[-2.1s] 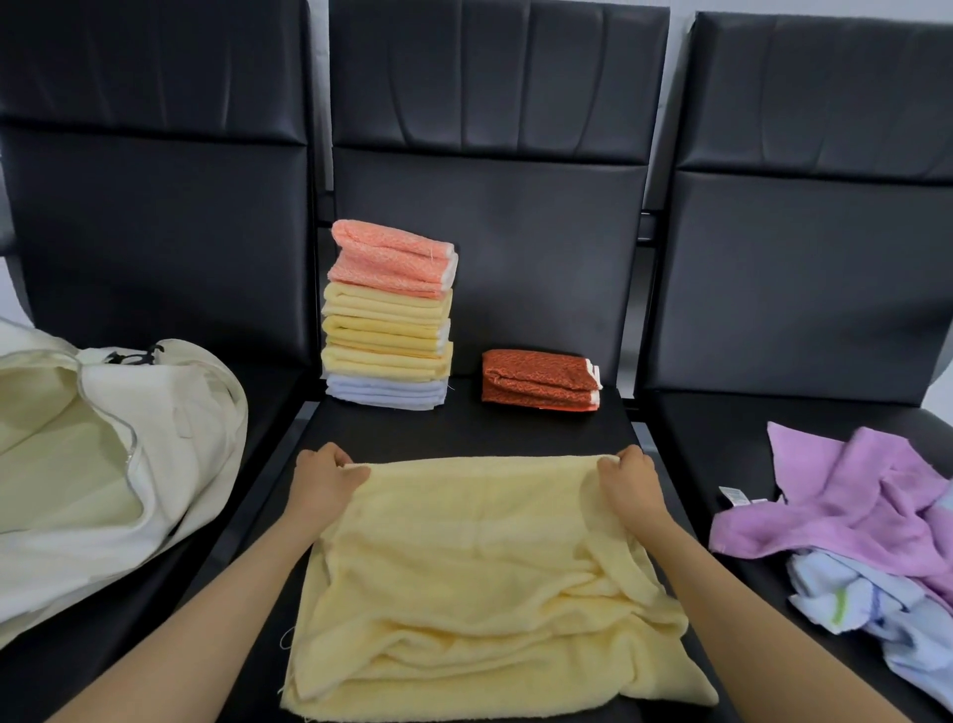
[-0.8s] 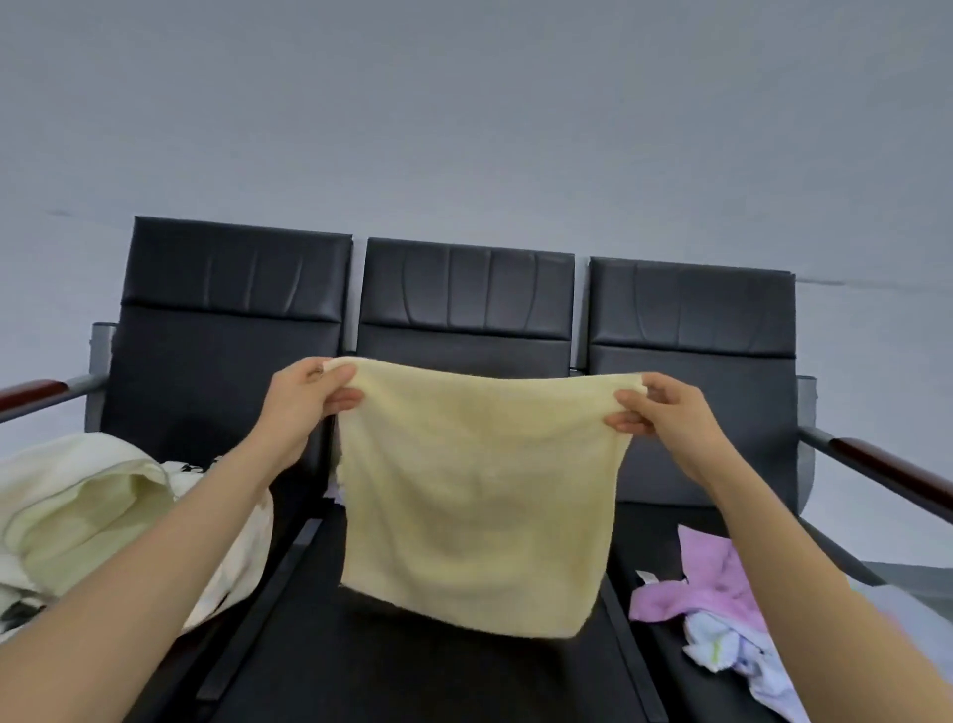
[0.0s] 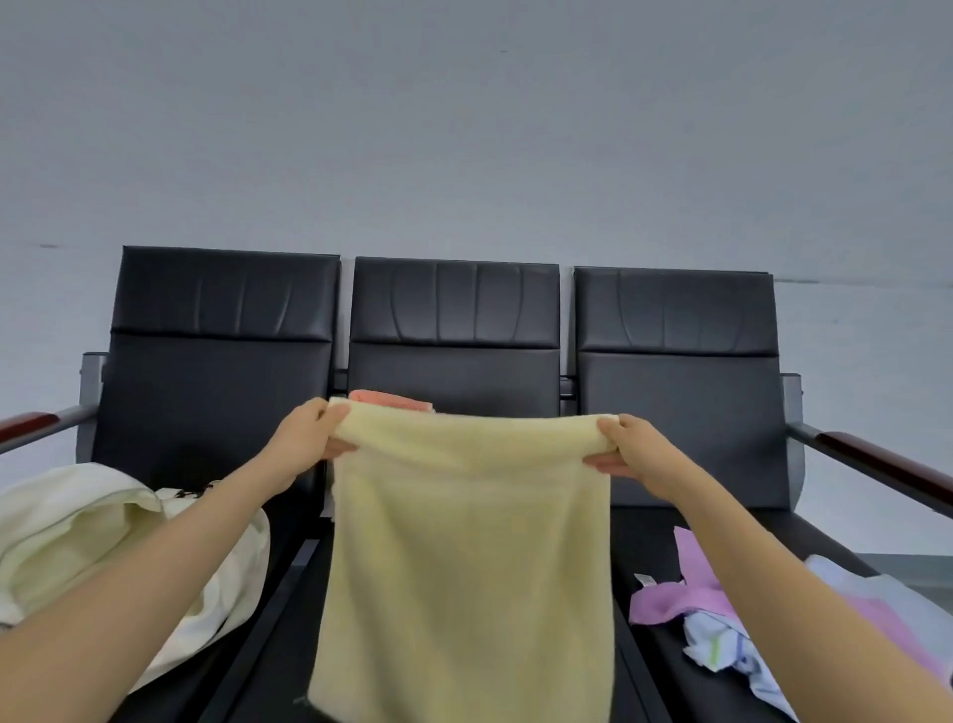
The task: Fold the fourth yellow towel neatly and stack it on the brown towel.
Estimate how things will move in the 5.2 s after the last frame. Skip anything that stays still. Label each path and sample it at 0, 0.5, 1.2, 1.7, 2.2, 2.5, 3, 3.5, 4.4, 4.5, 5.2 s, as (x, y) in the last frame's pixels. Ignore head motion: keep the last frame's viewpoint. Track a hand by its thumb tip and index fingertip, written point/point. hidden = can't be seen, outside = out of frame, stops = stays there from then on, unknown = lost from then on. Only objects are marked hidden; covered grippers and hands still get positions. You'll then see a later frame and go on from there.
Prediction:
pale yellow towel: (469, 559) (463, 525) (471, 620) (472, 635) (453, 626) (457, 631) (457, 634) (457, 630) (468, 628) (469, 628) (448, 625)
left hand: (347, 405)/(345, 425) (345, 486)/(338, 502) (363, 544)/(353, 559) (375, 575)/(358, 560) (485, 562)/(504, 593) (499, 609)/(504, 601) (507, 592)/(507, 595) (498, 618)/(503, 604) (393, 606)/(348, 585) (393, 608)/(363, 602) (430, 558)/(439, 528)
right hand: (601, 420)/(593, 426) (590, 464)/(584, 469) (582, 544)/(583, 559) (547, 572)/(567, 579) (503, 599)/(508, 582) (518, 607)/(521, 595) (525, 592)/(520, 591) (509, 629)/(511, 611) (510, 641)/(498, 607) (502, 652)/(492, 603) (460, 581)/(456, 578)

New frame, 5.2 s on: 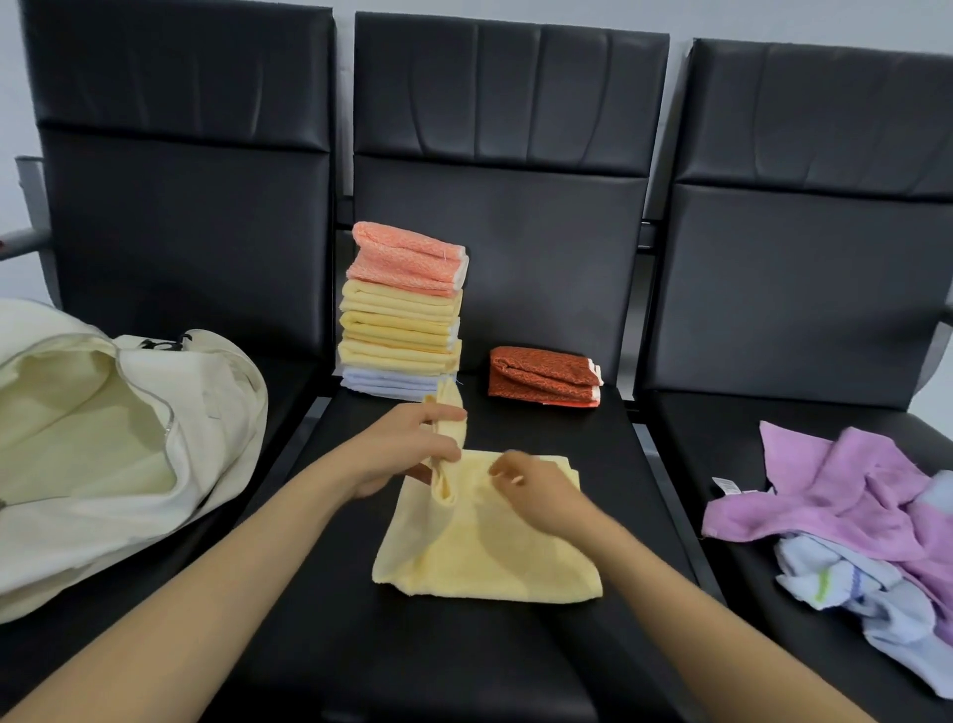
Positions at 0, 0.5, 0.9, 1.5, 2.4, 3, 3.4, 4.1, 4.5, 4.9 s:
pale yellow towel: (479, 529) (509, 534) (512, 524) (509, 521) (505, 445) (529, 444) (527, 459) (553, 333) (541, 355) (543, 349)
left hand: (458, 452)/(471, 412) (559, 475)/(549, 433) (468, 482)/(452, 440) (483, 494)/(470, 482) (462, 452)/(463, 396) (478, 429)/(476, 409) (472, 426)/(473, 406) (506, 334)/(527, 308) (504, 359)/(520, 341) (503, 356)/(502, 338)
right hand: (495, 477)/(490, 470) (563, 451)/(554, 491) (558, 506)/(564, 487) (536, 513)/(566, 504) (548, 464)/(548, 418) (581, 433)/(579, 417) (580, 429)/(585, 423) (604, 344)/(585, 321) (589, 367)/(571, 348) (598, 349)/(593, 334)

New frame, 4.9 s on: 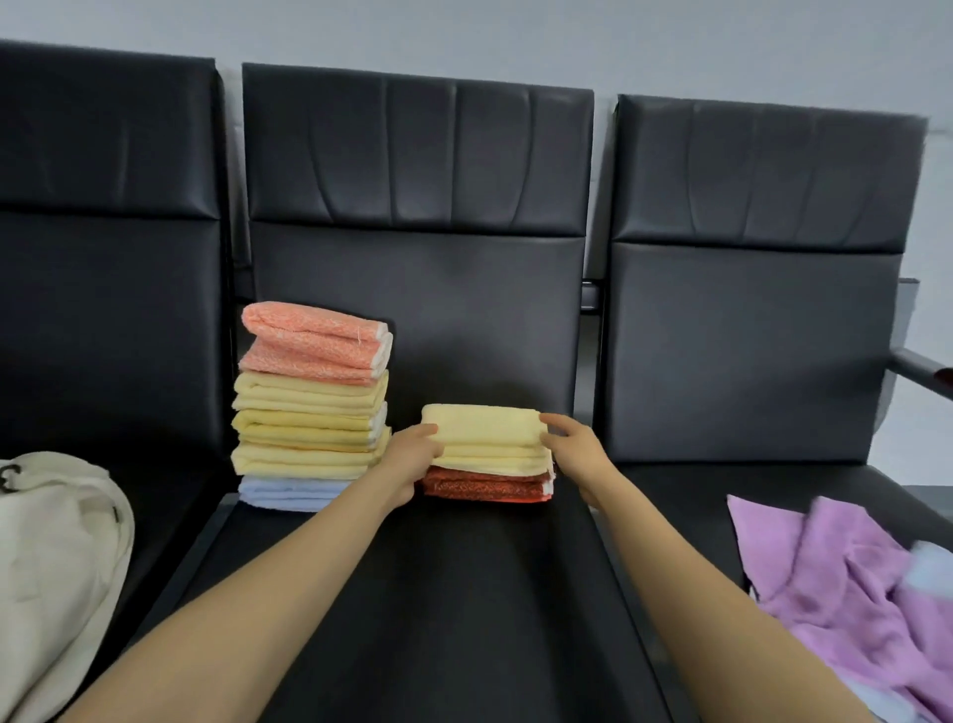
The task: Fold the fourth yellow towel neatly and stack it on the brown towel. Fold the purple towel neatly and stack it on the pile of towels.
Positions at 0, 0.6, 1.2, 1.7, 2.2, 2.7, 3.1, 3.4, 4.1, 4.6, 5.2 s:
purple towel: (841, 581) (841, 581) (903, 645) (923, 652) (947, 664) (821, 580) (570, 476) (432, 545) (424, 575) (424, 614) (446, 612)
left hand: (437, 449)/(437, 424) (690, 610)/(670, 539) (787, 688)/(794, 647) (777, 569)/(799, 570) (828, 641)/(839, 569) (808, 622)/(831, 580) (599, 501)/(598, 478) (497, 639)/(421, 543) outside (398, 571)/(415, 575) (367, 602)/(365, 630)
right hand: (547, 437)/(541, 415) (778, 567)/(781, 531) (872, 672)/(846, 641) (852, 620)/(826, 555) (869, 592)/(839, 554) outside (707, 504)/(676, 496) (528, 572)/(512, 515) (472, 700)/(466, 706) (419, 668)/(446, 616) (490, 680)/(504, 665)

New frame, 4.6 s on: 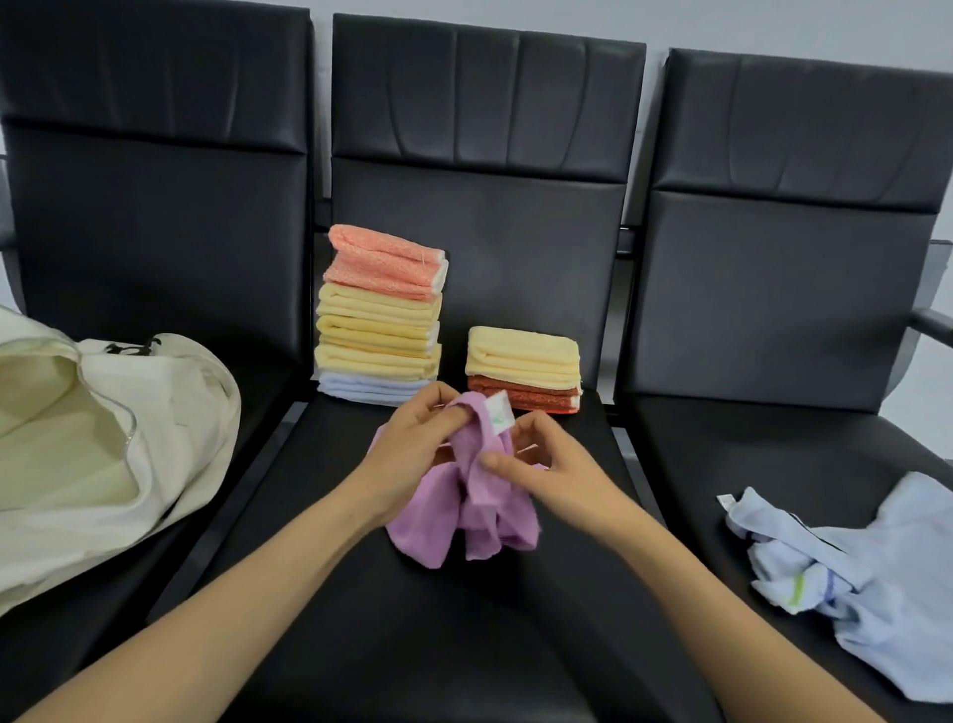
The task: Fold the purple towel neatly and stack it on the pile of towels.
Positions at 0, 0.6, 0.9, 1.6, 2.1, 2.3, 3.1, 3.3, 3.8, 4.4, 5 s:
purple towel: (465, 489) (482, 497) (477, 525) (490, 510) (456, 520) (456, 520) (484, 489) (489, 488) (479, 495) (465, 544) (475, 526)
left hand: (464, 404)/(476, 409) (441, 425)/(436, 449) (461, 566)/(440, 544) (440, 511)/(440, 501) (404, 581)/(395, 551) (399, 572)/(382, 562) (436, 488)/(430, 486) (423, 455)/(414, 459) (435, 518)/(419, 491) (413, 571)/(402, 552) (414, 504)/(444, 460)
right hand: (481, 458)/(496, 441) (529, 474)/(537, 478) (596, 566)/(598, 567) (573, 466)/(568, 486) (514, 578)/(526, 575) (512, 576)/(518, 562) (531, 491)/(523, 478) (525, 494)/(517, 474) (558, 440)/(540, 423) (539, 541)/(535, 540) (573, 487)/(560, 454)

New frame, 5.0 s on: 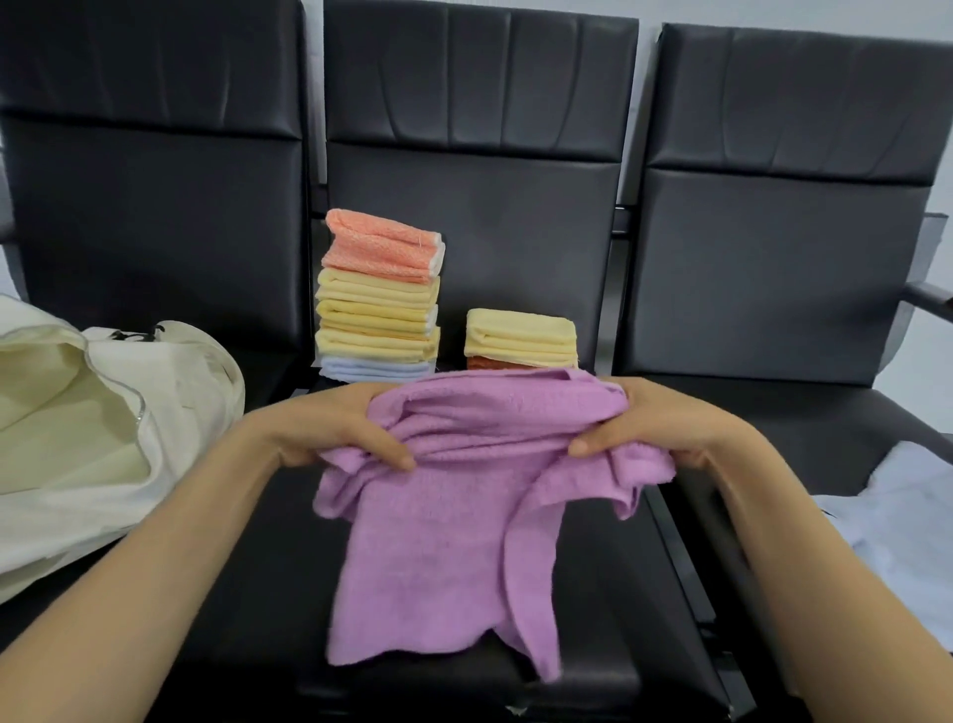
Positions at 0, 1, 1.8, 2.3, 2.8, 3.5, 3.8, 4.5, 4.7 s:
purple towel: (474, 484) (472, 495) (476, 527) (478, 525) (479, 532) (477, 537) (475, 538) (478, 524) (478, 520)
left hand: (416, 472)/(444, 431) (360, 549)/(371, 531) (405, 492)/(375, 498) (392, 431)/(394, 429) (378, 470)/(370, 468) (367, 436)/(355, 435) (368, 458)/(353, 433) (361, 436)/(359, 437) (349, 418)/(348, 426)
right hand: (569, 453)/(556, 423) (561, 567)/(548, 526) (526, 492)/(553, 513) (567, 460)/(567, 472) (565, 477)/(566, 477) (579, 444)/(581, 439) (577, 447)/(580, 448) (611, 438)/(620, 438) (638, 434)/(644, 439)

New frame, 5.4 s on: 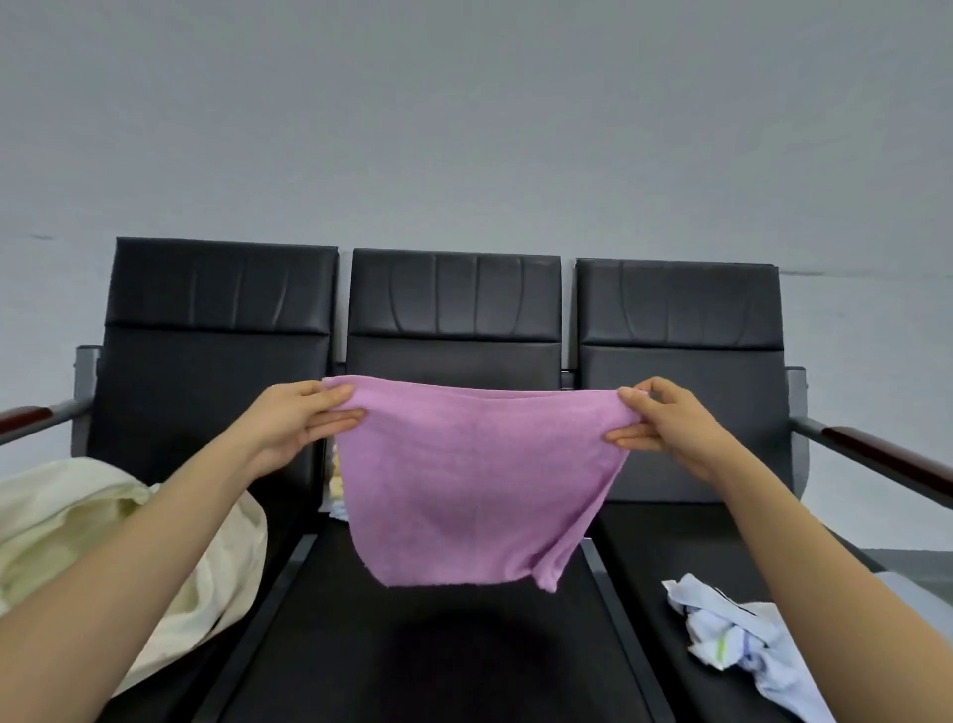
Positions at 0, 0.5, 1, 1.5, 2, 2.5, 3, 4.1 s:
purple towel: (476, 480) (476, 515) (467, 500) (448, 494) (452, 627) (450, 619) (449, 621) (437, 623)
left hand: (355, 391)/(360, 392) (345, 391)/(348, 403) (341, 374)/(341, 389) (347, 396)/(347, 408) (340, 574)/(336, 587) (343, 540)/(337, 549) (363, 581)/(344, 543) (449, 614)/(485, 597)
right hand: (616, 391)/(625, 400) (605, 404)/(609, 408) (607, 382)/(606, 391) (584, 423)/(583, 425) (576, 568)/(569, 565) (548, 539)/(547, 546) (516, 576)/(536, 554) (467, 599)/(488, 605)

